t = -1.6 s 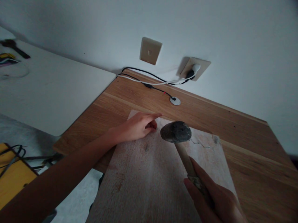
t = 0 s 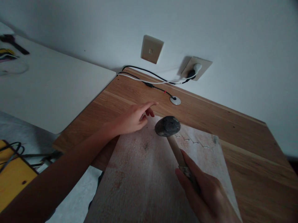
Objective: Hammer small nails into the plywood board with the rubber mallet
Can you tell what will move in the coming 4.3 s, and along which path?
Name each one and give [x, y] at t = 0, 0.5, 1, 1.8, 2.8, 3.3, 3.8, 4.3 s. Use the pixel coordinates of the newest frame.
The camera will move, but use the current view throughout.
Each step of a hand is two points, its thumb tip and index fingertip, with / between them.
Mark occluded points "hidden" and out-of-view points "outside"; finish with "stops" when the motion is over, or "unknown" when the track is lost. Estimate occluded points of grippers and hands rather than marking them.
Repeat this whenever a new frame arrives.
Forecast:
black rubber mallet with wooden handle: [173, 142] [179, 155] [186, 167] [185, 167] hidden hidden [181, 158] [171, 140]
left hand: [144, 118]/[159, 104] [144, 148]/[153, 156] [147, 145]/[151, 148] [148, 124]/[149, 126] [149, 127]/[148, 128] [145, 126]/[147, 129] [145, 127]/[151, 120] [145, 126]/[152, 118]

